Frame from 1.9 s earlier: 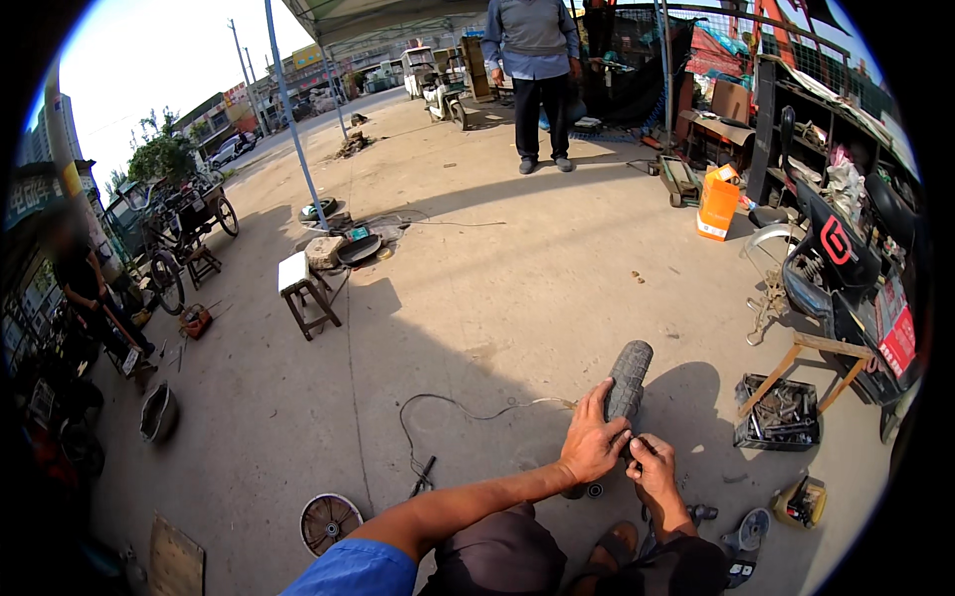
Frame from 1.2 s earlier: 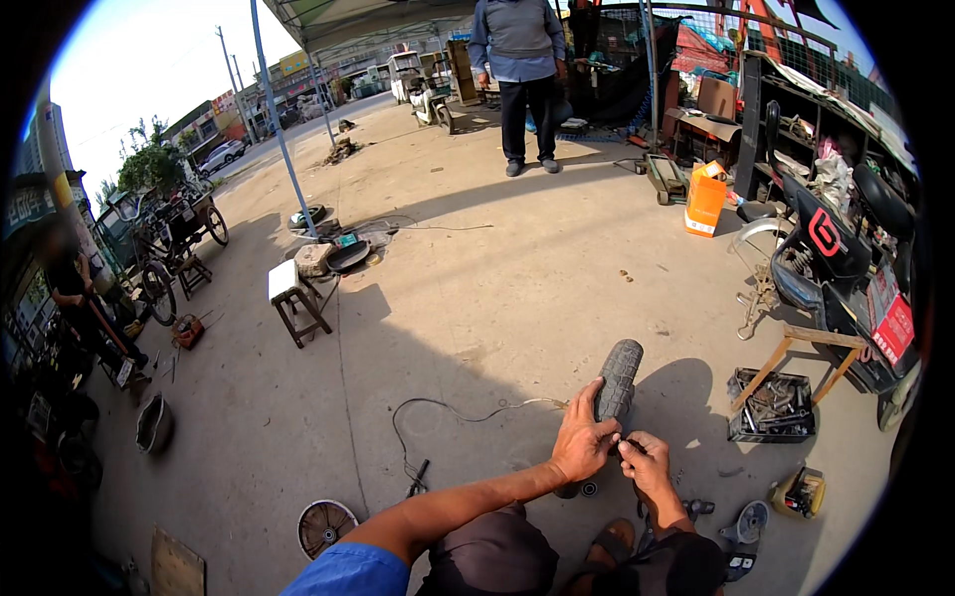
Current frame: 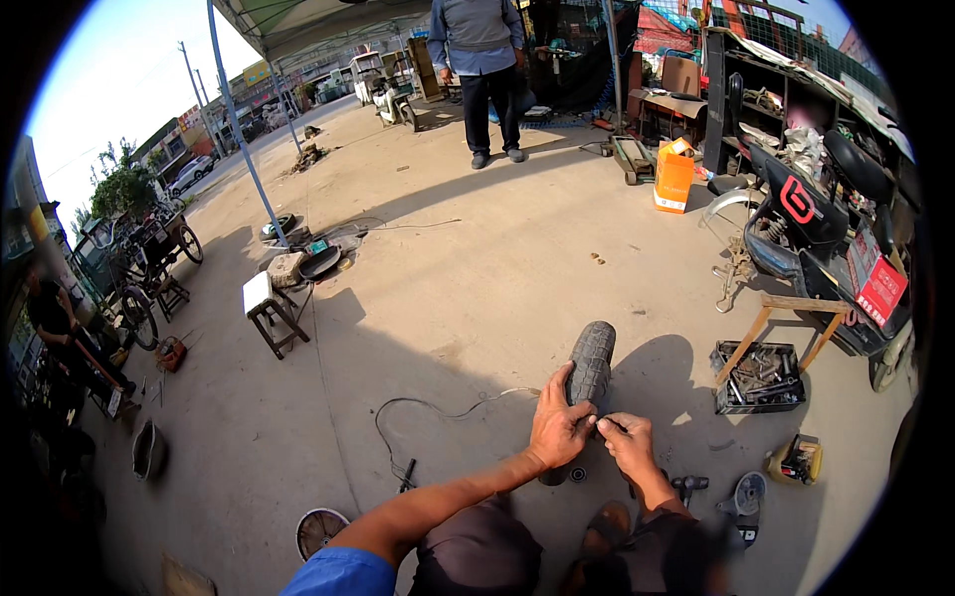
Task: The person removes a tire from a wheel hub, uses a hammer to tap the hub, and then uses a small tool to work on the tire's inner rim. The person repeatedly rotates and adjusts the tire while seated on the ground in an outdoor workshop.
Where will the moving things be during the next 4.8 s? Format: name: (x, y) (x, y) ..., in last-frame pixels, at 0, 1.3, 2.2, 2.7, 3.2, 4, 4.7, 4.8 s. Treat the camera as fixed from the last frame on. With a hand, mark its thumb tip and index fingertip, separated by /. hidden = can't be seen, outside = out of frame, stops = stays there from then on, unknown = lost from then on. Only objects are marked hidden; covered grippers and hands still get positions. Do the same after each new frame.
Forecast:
small black screwdriver bit: (615, 425) (602, 424) (596, 427) (600, 424) (603, 417) stops
left hand: (595, 416)/(596, 408) (579, 417)/(580, 411) (578, 418)/(580, 412) (580, 412)/(580, 404) (563, 392)/(541, 358) (570, 410)/(556, 369) stops

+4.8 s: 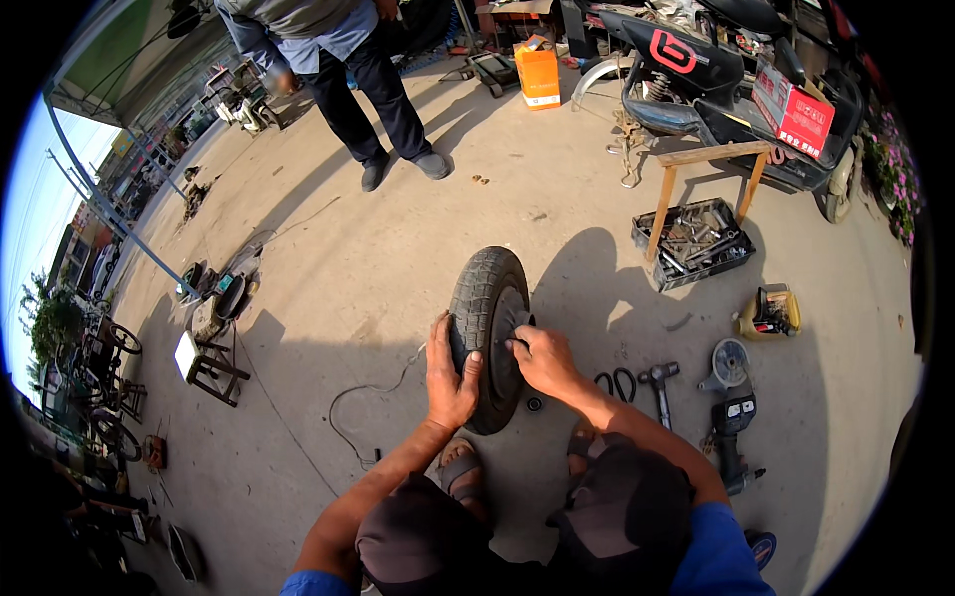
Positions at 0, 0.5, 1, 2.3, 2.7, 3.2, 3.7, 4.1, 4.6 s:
scooter wheel with tire and hub motor: (491, 338) (492, 337) (493, 336) (513, 331) (529, 341) (542, 337) (544, 338) (542, 339) (532, 342)
left hand: (479, 353)/(447, 316) (469, 351)/(445, 312) (476, 353)/(449, 313) (531, 412)/(511, 348) (573, 453)/(589, 390) (593, 430)/(610, 405) (594, 432)/(609, 408) (589, 444)/(605, 415) (581, 450)/(596, 414)
right hand: (510, 341)/(517, 343) (504, 342)/(515, 348) (507, 344)/(519, 347) (549, 345)/(554, 359) (587, 352)/(585, 354) (626, 332)/(616, 339) (631, 328)/(618, 334) (617, 330)/(606, 336) (599, 333)/(590, 336)

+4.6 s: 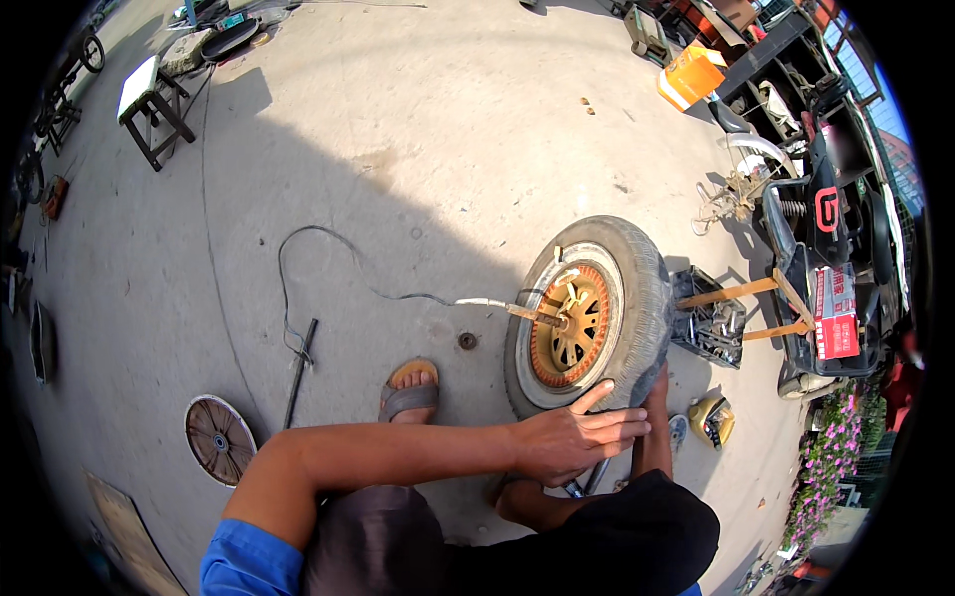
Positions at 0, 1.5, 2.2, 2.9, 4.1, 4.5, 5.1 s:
scooter wheel with tire and hub motor: (585, 320) (481, 307) (484, 309) (490, 306) (485, 304) (481, 306) (502, 299)
small black screwdriver bit: hidden (572, 366) (580, 368) (579, 367) (617, 354) (610, 372) hidden
left hand: (582, 464)/(624, 444) (492, 311)/(481, 311) (493, 313)/(483, 313) (496, 314)/(487, 314) (491, 315)/(483, 314) (487, 318)/(480, 317) (515, 307)/(506, 305)
right hand: (640, 354)/(628, 350) (563, 364)/(560, 365) (573, 361)/(572, 366) (573, 362)/(571, 364) (612, 352)/(608, 350) (607, 369)/(607, 375) (674, 326)/(666, 302)

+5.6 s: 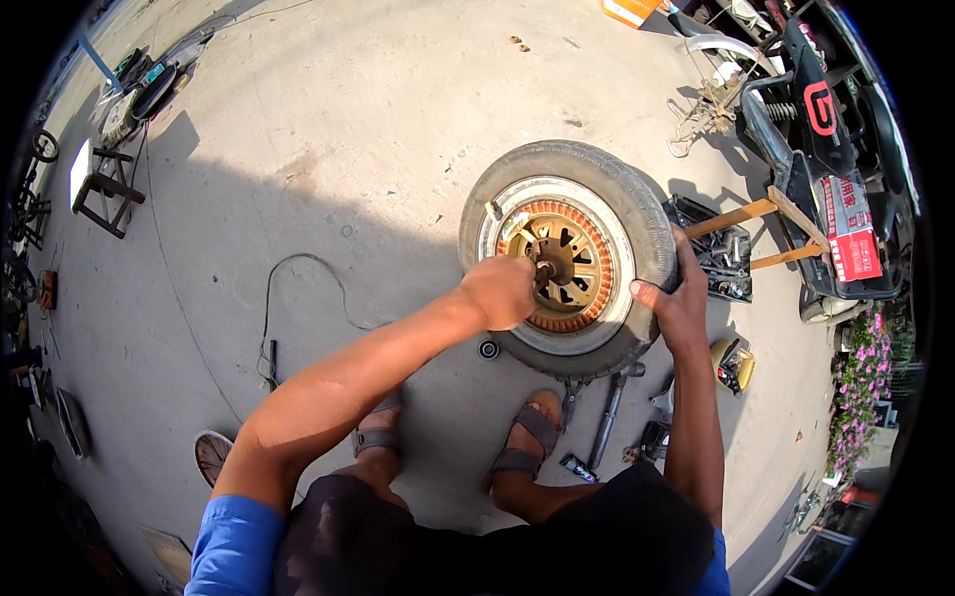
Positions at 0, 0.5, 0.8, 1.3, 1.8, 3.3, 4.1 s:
scooter wheel with tire and hub motor: (567, 261) (561, 251) (553, 248) (548, 245) (549, 244) (534, 242) (474, 277)
left hand: (528, 288)/(519, 289) (484, 311)/(481, 306) (469, 344)/(469, 328) (475, 361)/(475, 337) (473, 366)/(473, 344) (463, 355)/(442, 323) (462, 332)/(458, 319)
right hand: (635, 286)/(666, 227) (652, 267)/(671, 209) (657, 262)/(667, 202) (659, 254)/(659, 196) (657, 256)/(661, 194) (619, 255)/(639, 178) (499, 374)/(559, 279)

